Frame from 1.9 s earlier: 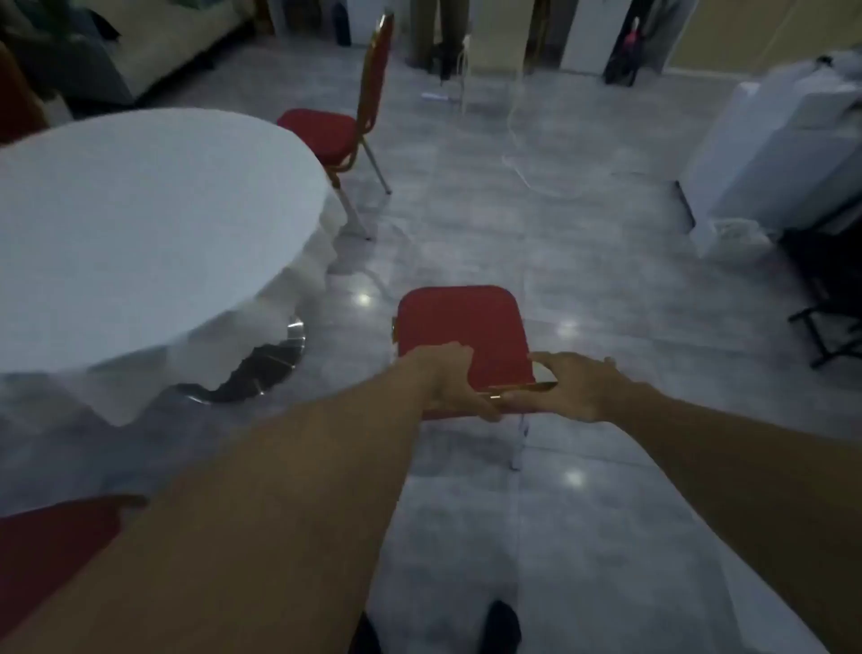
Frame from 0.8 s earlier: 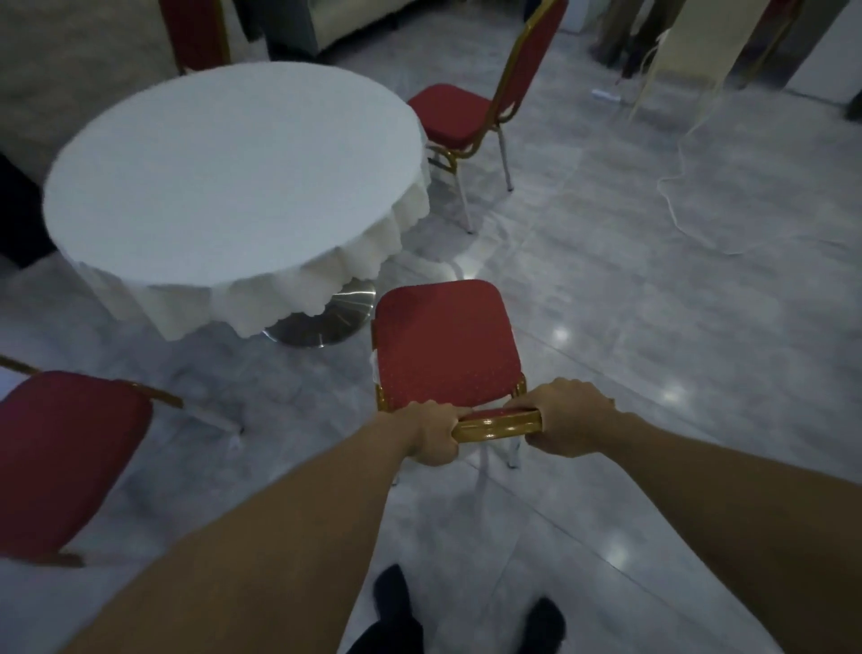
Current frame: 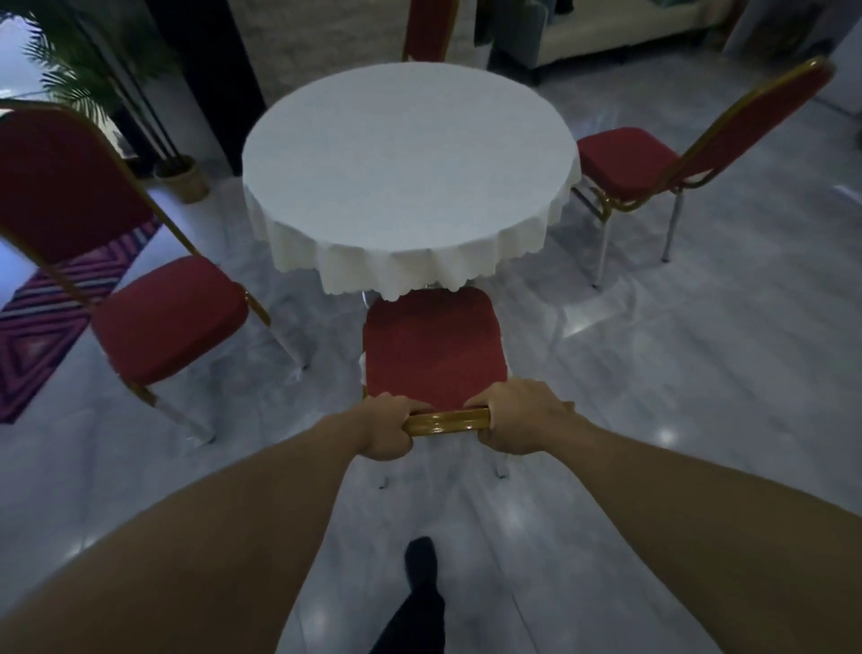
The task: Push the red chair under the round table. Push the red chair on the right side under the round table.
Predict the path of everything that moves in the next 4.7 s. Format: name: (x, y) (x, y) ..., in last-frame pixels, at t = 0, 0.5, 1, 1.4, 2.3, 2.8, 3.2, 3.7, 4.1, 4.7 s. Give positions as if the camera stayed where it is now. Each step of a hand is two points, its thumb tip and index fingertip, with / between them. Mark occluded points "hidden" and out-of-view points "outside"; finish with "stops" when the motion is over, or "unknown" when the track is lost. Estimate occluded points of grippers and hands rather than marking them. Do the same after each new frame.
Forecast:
red chair with gold frame and silver legs: (434, 361) (423, 322) (466, 332) stops
red chair with gold frame and silver legs: (646, 164) (646, 164) (646, 164) (646, 164) (646, 164) (646, 164) (646, 164) (646, 164) (655, 165) (622, 171)
left hand: (400, 438)/(438, 420) (391, 322)/(427, 312) (443, 310)/(434, 296) (525, 181)/(515, 178) (753, 77)/(721, 80) (822, 19)/(775, 30) outside/(822, 21) outside/(831, 16) (847, 48)/(797, 59) (786, 91)/(787, 91)
right hand: (484, 428)/(481, 436) (463, 315)/(461, 321) (439, 297)/(457, 290) (555, 181)/(568, 207) (788, 68)/(791, 96) (858, 6)/(852, 46) outside outside outside/(857, 38) (813, 84)/(788, 80)

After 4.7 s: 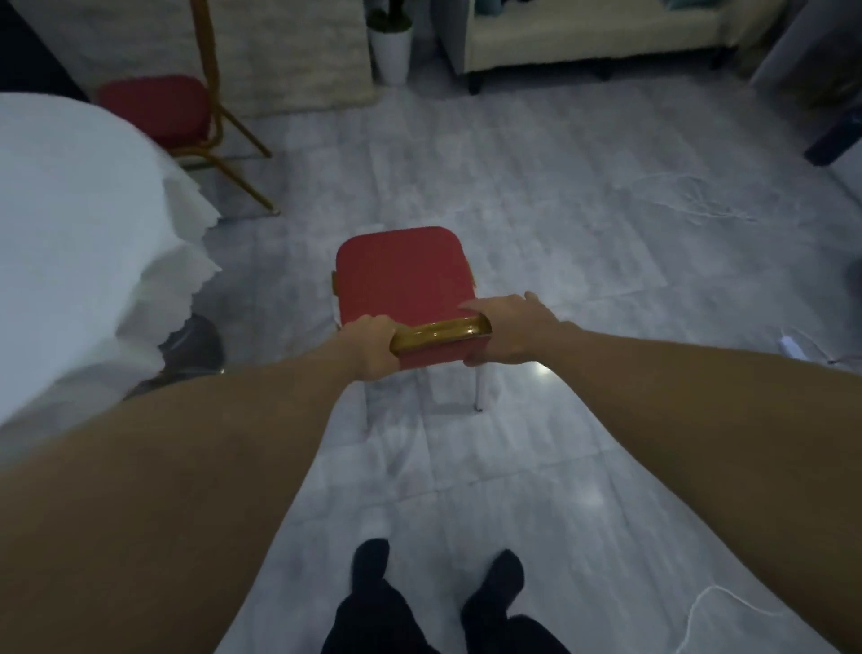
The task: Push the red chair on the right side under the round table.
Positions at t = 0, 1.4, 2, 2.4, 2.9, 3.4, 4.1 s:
red chair with gold frame and silver legs: (408, 294) (318, 329) (263, 329) (243, 334) (251, 299) stops
left hand: (403, 362)/(410, 361) (433, 303)/(429, 297) (337, 278)/(333, 260) (282, 256)/(287, 246) (302, 167)/(263, 210) (244, 19)/(219, 35) outside
right hand: (459, 361)/(457, 318) (449, 234)/(439, 258) (356, 219)/(345, 238) (293, 203)/(275, 220) (279, 160)/(258, 180) outside/(241, 22) outside

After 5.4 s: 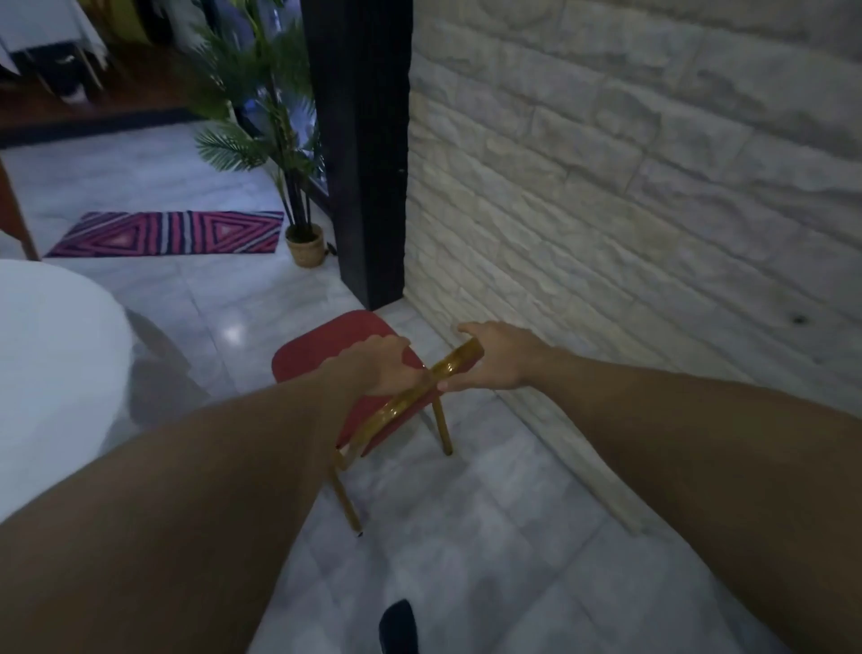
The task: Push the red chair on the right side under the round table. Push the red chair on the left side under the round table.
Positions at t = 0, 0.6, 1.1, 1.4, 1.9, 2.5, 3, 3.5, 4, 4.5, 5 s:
red chair with gold frame and gold legs: (370, 384) (359, 374) (355, 377) (348, 382) (313, 407) (267, 447) (233, 446) (224, 441) (227, 408) stops
left hand: (443, 376)/(408, 347) (440, 399)/(416, 365) (418, 388)/(426, 368) (417, 384)/(424, 367) (420, 384)/(415, 367) (401, 350)/(380, 339) (316, 330)/(308, 320) (301, 309)/(283, 303) (235, 213)/(213, 238) (147, 157)/(117, 173) (85, 133)/(51, 145)
right hand: (435, 389)/(459, 324) (469, 378)/(437, 331) (465, 355)/(434, 363) (460, 348)/(432, 363) (442, 334)/(422, 358) (389, 309)/(382, 331) (306, 293)/(298, 313) (290, 280)/(277, 297) (242, 215)/(220, 232) (156, 139)/(139, 155) (95, 114)/(84, 124)

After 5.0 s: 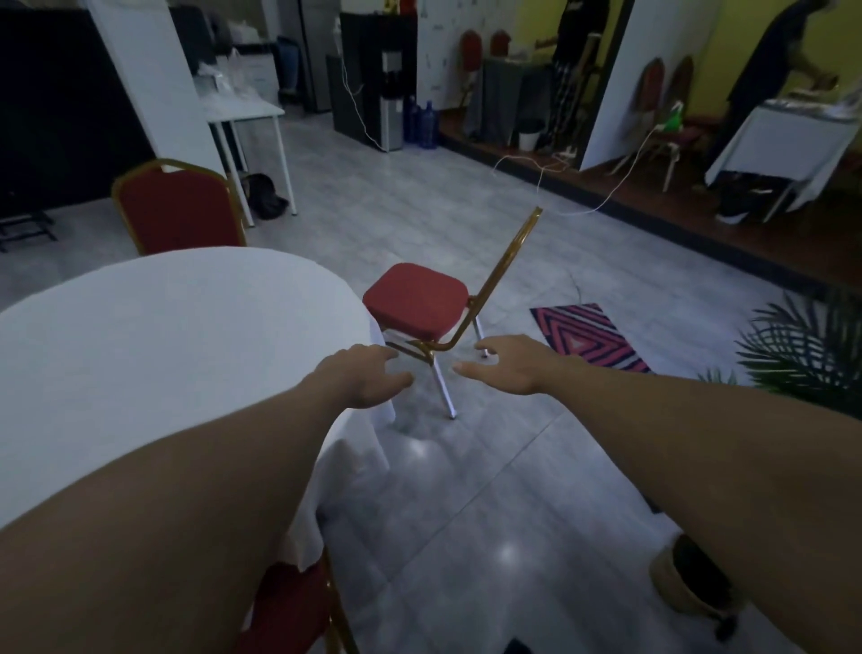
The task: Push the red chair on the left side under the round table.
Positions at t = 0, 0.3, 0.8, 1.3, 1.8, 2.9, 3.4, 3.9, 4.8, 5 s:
red chair with gold frame and white legs: (431, 303) (431, 303) (431, 303) (431, 303) (443, 285) (406, 290) (404, 296) (407, 308) (452, 329) (450, 331)
left hand: (412, 374)/(393, 350) (459, 322)/(436, 312) (500, 270)/(474, 267) (531, 217)/(504, 227) (549, 210)/(516, 220) (485, 235)/(479, 233) (498, 232)/(485, 228) (513, 228)/(494, 225) (558, 226)/(535, 226) (553, 222)/(537, 222)
right hand: (453, 364)/(471, 344) (488, 315)/(499, 308) (523, 266)/(526, 266) (542, 209)/(548, 212) (556, 219)/(546, 195) (499, 213)/(489, 225) (500, 211)/(499, 217) (499, 209)/(494, 222) (523, 209)/(526, 206) (521, 210)/(520, 213)

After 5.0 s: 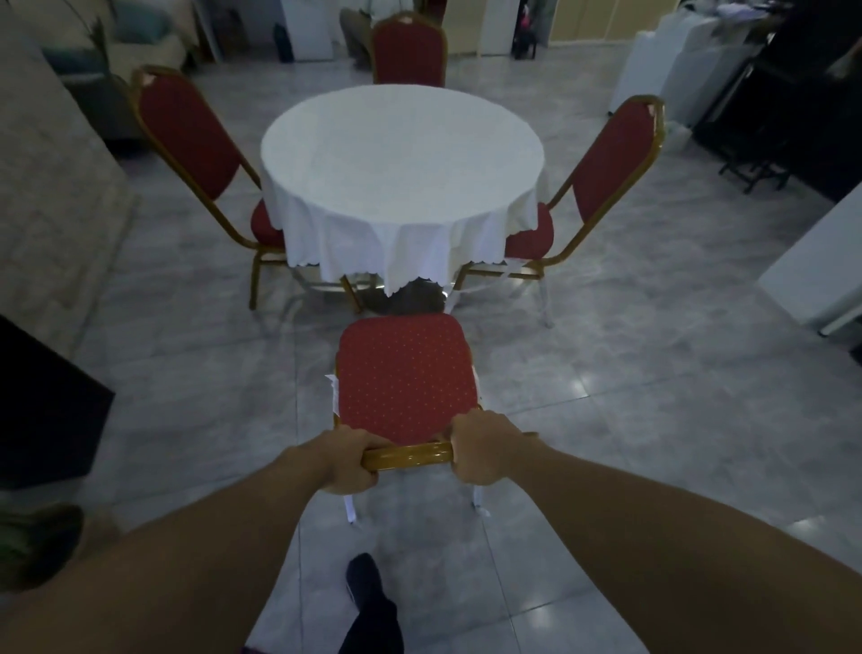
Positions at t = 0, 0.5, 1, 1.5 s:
red chair with gold frame and white legs: (408, 388) (393, 326) (384, 276) (377, 271)
left hand: (365, 473)/(400, 459) (344, 381)/(374, 383) (342, 301)/(371, 303) (320, 286)/(356, 280)
right hand: (459, 452)/(458, 452) (437, 370)/(436, 371) (423, 295)/(418, 293) (396, 282)/(388, 284)

